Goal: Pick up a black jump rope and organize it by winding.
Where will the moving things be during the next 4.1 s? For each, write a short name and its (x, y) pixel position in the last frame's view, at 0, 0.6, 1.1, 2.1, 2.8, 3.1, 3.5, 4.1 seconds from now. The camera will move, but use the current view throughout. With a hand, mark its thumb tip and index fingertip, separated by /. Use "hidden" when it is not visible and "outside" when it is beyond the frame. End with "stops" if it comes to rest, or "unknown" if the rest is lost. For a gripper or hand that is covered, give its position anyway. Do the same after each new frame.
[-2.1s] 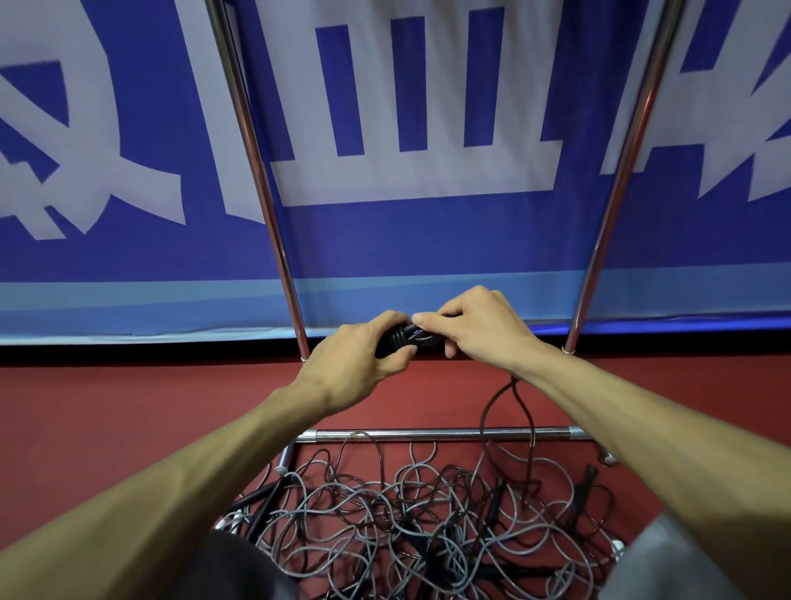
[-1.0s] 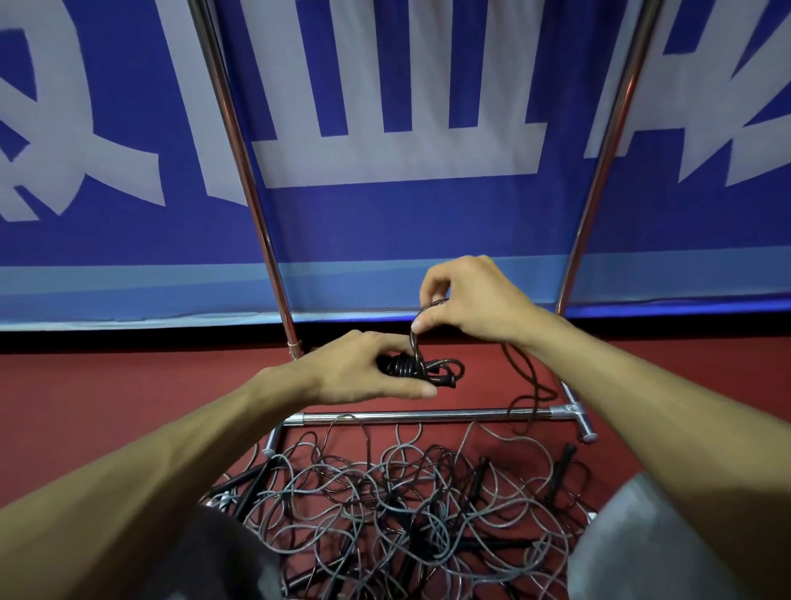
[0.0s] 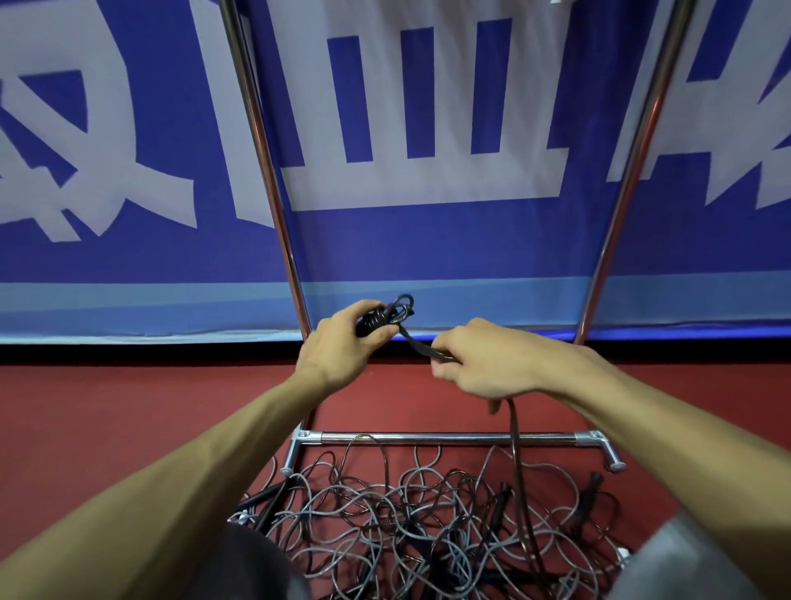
black jump rope: (381, 322) (437, 371) (414, 342) (424, 390) (423, 344) (418, 329) (391, 341) (391, 354)
left hand: (398, 323)/(389, 310) (453, 396)/(456, 362) (439, 334)/(433, 323) (427, 422)/(434, 373) (447, 348)/(440, 282) (436, 322)/(441, 292) (408, 310)/(407, 304) (414, 316)/(418, 316)
right hand: (428, 365)/(452, 376) (439, 320)/(454, 324) (451, 325)/(449, 341) (428, 347)/(425, 362) (463, 311)/(440, 315) (463, 321)/(474, 351) (443, 334)/(440, 336) (442, 271)/(416, 268)

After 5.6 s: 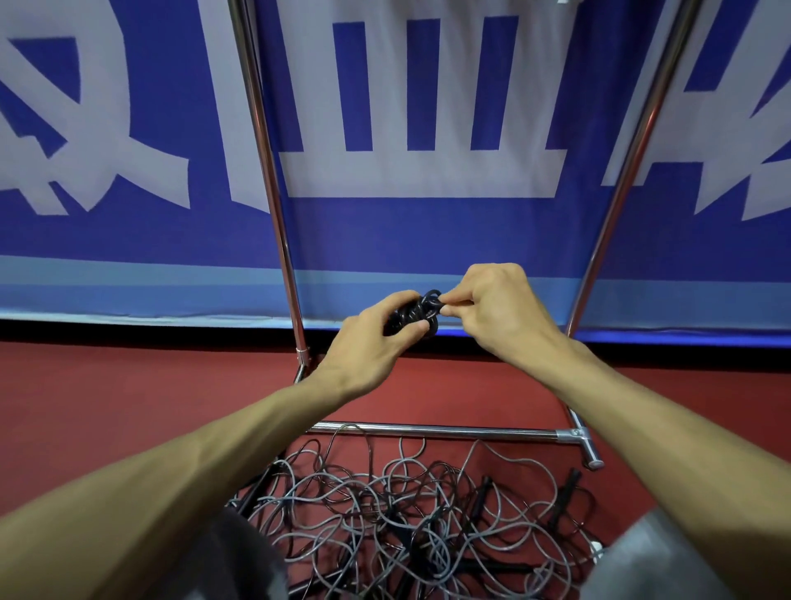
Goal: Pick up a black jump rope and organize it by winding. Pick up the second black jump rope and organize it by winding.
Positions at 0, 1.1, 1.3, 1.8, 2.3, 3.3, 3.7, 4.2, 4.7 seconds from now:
black jump rope: (408, 317) (420, 317) (427, 323) (458, 181) (451, 46) (477, 5) outside stops
left hand: (424, 317)/(423, 296) (436, 322)/(441, 301) (444, 301)/(457, 286) outside outside outside outside (437, 382)/(446, 380) (437, 467)/(449, 472)
right hand: (440, 300)/(438, 304) (474, 208)/(474, 230) (471, 177)/(468, 206) outside outside outside outside (467, 364)/(461, 353) (485, 454)/(491, 468)

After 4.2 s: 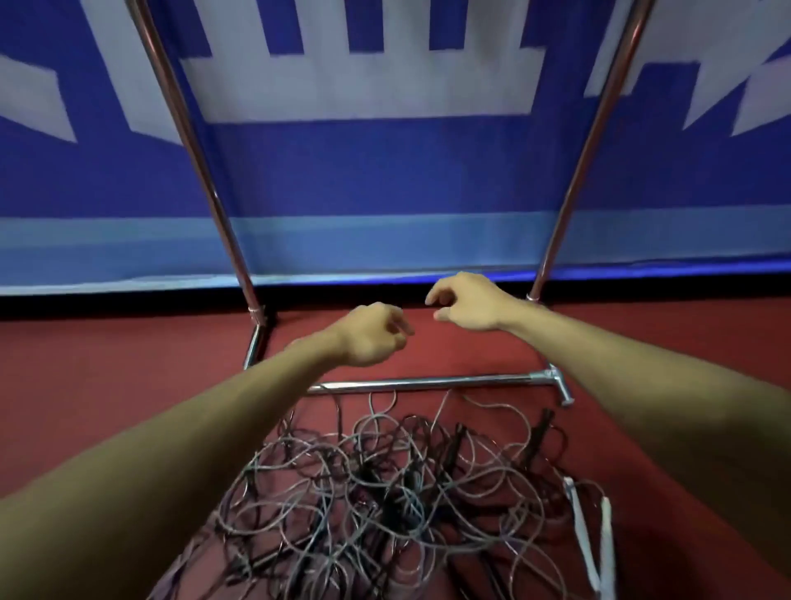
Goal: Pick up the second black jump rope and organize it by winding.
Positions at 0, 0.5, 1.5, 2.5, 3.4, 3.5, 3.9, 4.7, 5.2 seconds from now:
black jump rope: (452, 450) (452, 450) (422, 278) (329, 233) (224, 218) (218, 225) (320, 290) (351, 265) (237, 213)
left hand: (400, 340)/(412, 336) (408, 425)/(421, 429) (398, 271)/(404, 263) (302, 233)/(308, 267) (194, 156)/(214, 167) (201, 172)/(216, 185) (347, 275)/(346, 280) (368, 221)/(368, 220) (222, 171)/(224, 168)
right hand: (435, 316)/(427, 304) (458, 406)/(465, 418) (389, 197)/(413, 173) (369, 224)/(371, 253) (378, 310)/(377, 319) (376, 287)/(375, 286) (418, 162)/(415, 175) (424, 210)/(417, 207) (351, 304)/(348, 300)

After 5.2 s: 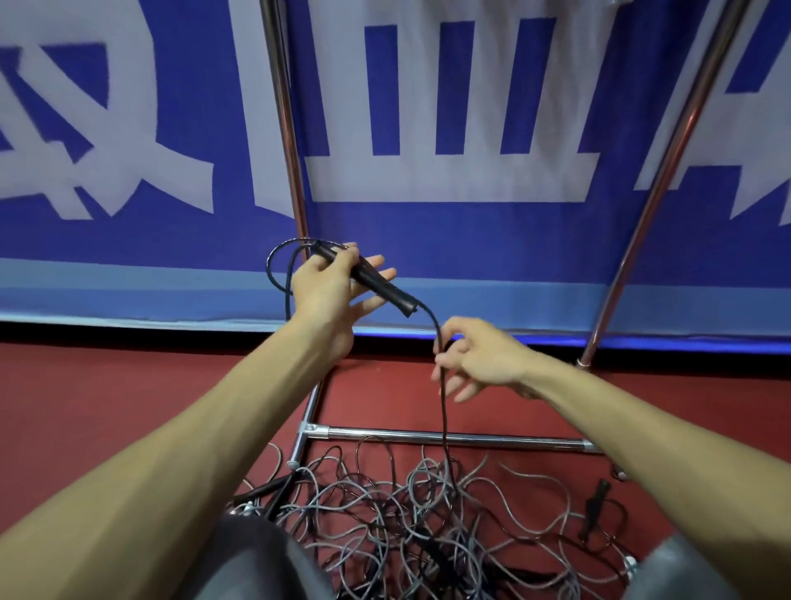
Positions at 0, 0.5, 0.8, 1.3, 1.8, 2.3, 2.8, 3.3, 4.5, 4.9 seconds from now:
black jump rope: (377, 285) (458, 369) (460, 371) (410, 283) (393, 297) (455, 379) (433, 313) (389, 262) (425, 325) (390, 270)
left hand: (357, 251)/(358, 248) (470, 371)/(480, 365) (478, 357)/(483, 358) (401, 247)/(399, 248) (384, 253)/(387, 264) (472, 376)/(477, 381) (433, 272)/(437, 273) (368, 221)/(371, 224) (423, 283)/(425, 281) (366, 226)/(365, 230)
right hand: (437, 357)/(437, 353) (516, 248)/(517, 240) (533, 259)/(530, 253) (468, 361)/(438, 359) (448, 326)/(442, 317) (506, 238)/(508, 232) (488, 295)/(481, 285) (413, 369)/(416, 374) (473, 312)/(461, 307) (420, 387)/(423, 402)

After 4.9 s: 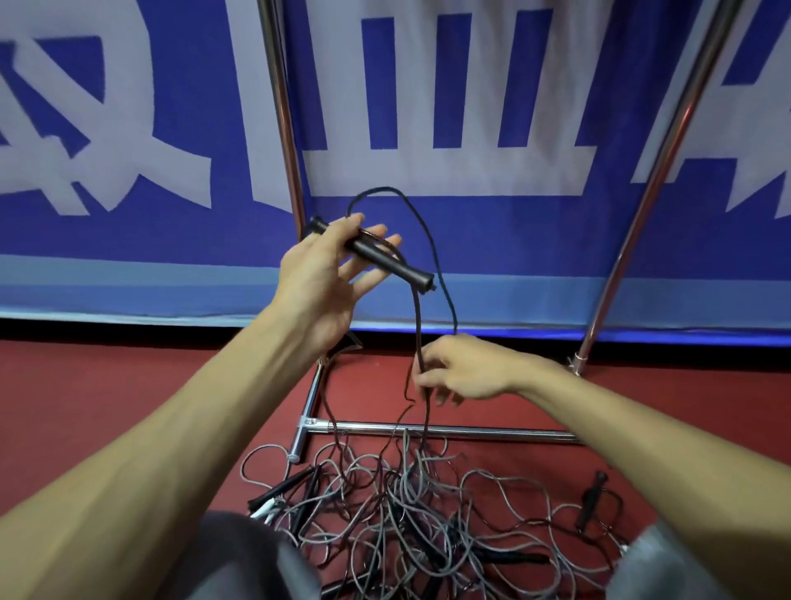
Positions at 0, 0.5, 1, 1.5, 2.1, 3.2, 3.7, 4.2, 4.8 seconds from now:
black jump rope: (388, 262) (396, 366) (440, 374) (406, 299) (384, 265) (439, 347) (386, 270) (393, 345) (440, 394)
left hand: (364, 218)/(363, 222) (413, 341)/(413, 347) (453, 354)/(450, 365) (398, 242)/(399, 249) (359, 211)/(367, 213) (453, 328)/(463, 321) (371, 224)/(373, 219) (410, 309)/(412, 312) (460, 374)/(457, 382)
right hand: (419, 378)/(421, 393) (442, 287)/(444, 299) (511, 233)/(503, 241) (442, 371)/(417, 358) (399, 367)/(402, 381) (515, 257)/(498, 266) (418, 357)/(411, 369) (451, 276)/(448, 276) (528, 222)/(523, 228)

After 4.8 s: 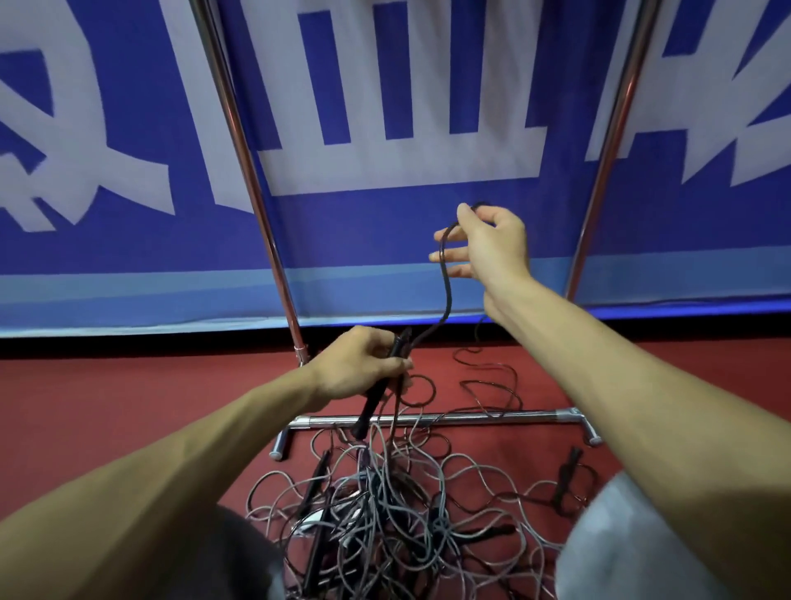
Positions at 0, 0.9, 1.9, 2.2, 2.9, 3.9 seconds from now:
black jump rope: (388, 381) (338, 262) (382, 349) (381, 311) (376, 293) (382, 267)
left hand: (408, 361)/(406, 369) (310, 212)/(318, 218) (399, 305)/(402, 322) (379, 306)/(372, 305) (392, 299)/(380, 299) (388, 284)/(369, 307)
right hand: (463, 207)/(460, 213) (402, 370)/(394, 373) (438, 244)/(434, 260) (406, 251)/(401, 282) (391, 261)/(405, 280) (408, 199)/(431, 250)

